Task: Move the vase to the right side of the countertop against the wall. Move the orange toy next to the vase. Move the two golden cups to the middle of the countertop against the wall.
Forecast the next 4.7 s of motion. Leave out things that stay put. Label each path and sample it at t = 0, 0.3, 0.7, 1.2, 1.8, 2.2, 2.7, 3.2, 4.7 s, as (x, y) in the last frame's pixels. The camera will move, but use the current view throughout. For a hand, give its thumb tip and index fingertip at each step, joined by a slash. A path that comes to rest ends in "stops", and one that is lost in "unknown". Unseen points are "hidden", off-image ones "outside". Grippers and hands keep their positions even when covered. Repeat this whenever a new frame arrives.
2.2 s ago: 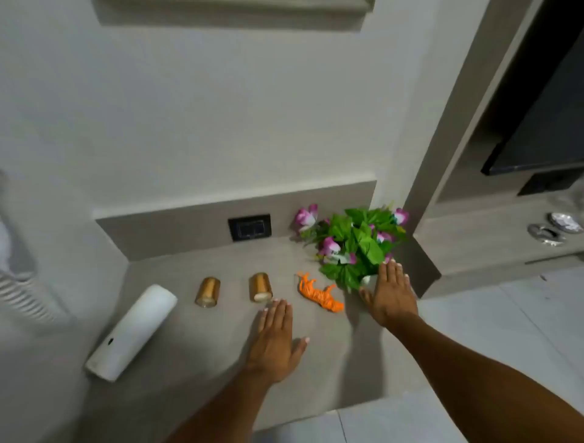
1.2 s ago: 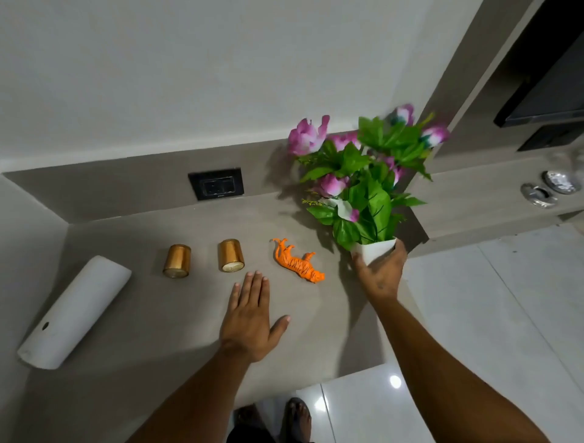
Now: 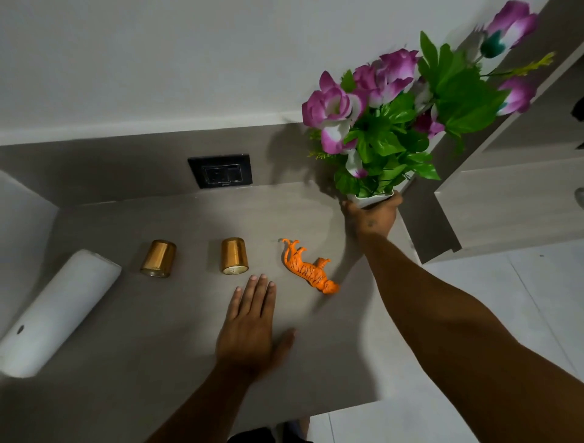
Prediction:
orange toy tiger: (308, 269) (308, 269) (308, 269) (301, 258) (317, 212) stops
golden candle cup: (159, 258) (159, 258) (159, 258) (159, 258) (159, 258) (159, 258) (159, 258) (169, 255) (192, 210)
golden candle cup: (235, 256) (235, 256) (235, 256) (235, 256) (235, 256) (235, 256) (235, 256) (231, 250) (260, 205)
left hand: (293, 327)/(270, 284) (292, 326)/(270, 283) (293, 326)/(269, 284) (294, 325)/(269, 283) (293, 324)/(271, 280) (294, 324)/(270, 281) (245, 352)/(211, 319) (186, 277)/(155, 251) (208, 223)/(189, 204)
right hand: (345, 198)/(381, 189) (347, 213)/(390, 198) (350, 276)/(365, 255) (298, 269)/(308, 265) (311, 198)/(314, 211) (334, 209)/(328, 223) (279, 318)/(292, 284) (209, 264)/(237, 245) (243, 219)/(265, 200)

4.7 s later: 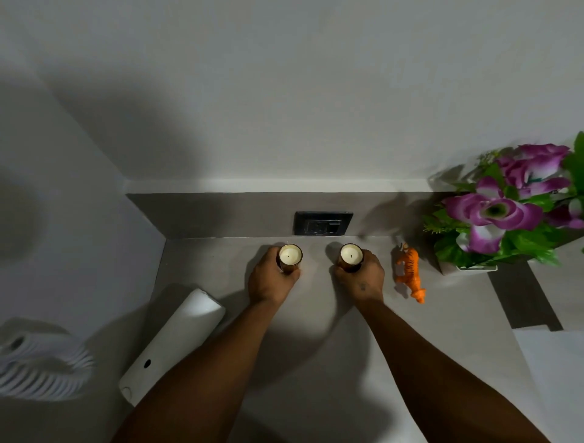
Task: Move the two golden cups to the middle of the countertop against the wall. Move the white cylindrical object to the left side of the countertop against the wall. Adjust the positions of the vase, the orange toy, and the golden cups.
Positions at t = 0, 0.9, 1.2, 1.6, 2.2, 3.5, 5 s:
white vase with pink flowers: (504, 224) (504, 224) (504, 224) (504, 224) (504, 224) (504, 224) (513, 215)
white cylinder with black logo: (172, 345) (172, 345) (180, 338) (188, 318) hidden (177, 234) (157, 237)
left hand: (301, 272)/(283, 250) (236, 359)/(205, 321) (182, 386)/(144, 347) (207, 346)/(181, 320) (177, 260)/(164, 230) (174, 234)/(147, 198) (328, 347)/(302, 304)
right hand: (333, 270)/(353, 252) (291, 355)/(308, 315) (292, 355)/(309, 315) (294, 355)/(309, 317) (294, 356)/(309, 319) (294, 355)/(308, 315) (447, 260)/(478, 256)

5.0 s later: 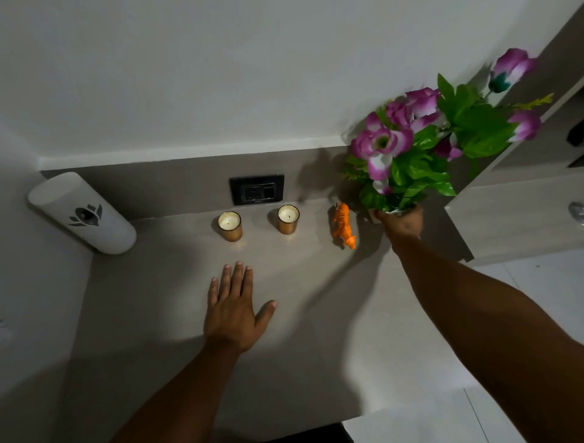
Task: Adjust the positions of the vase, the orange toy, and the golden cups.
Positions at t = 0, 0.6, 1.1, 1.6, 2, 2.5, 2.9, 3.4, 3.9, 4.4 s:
orange toy tiger: (343, 225) (343, 225) (344, 217) (347, 210) (348, 217) stops
left hand: (273, 299)/(247, 267) (273, 299)/(248, 267) (273, 299)/(247, 266) (273, 299)/(248, 266) (260, 282)/(221, 260) (246, 243)/(217, 230) (241, 236)/(217, 228) (239, 235)/(216, 227) (230, 264)/(206, 243) (94, 217)/(71, 181)
right hand: (373, 209)/(399, 203) (381, 211)/(416, 221) (341, 223)/(342, 221) (345, 217)/(344, 218) (332, 217)/(360, 212) (277, 233)/(299, 221) (279, 228)/(295, 220) (282, 227)/(298, 220) (239, 311)/(258, 277) (239, 312)/(258, 278)

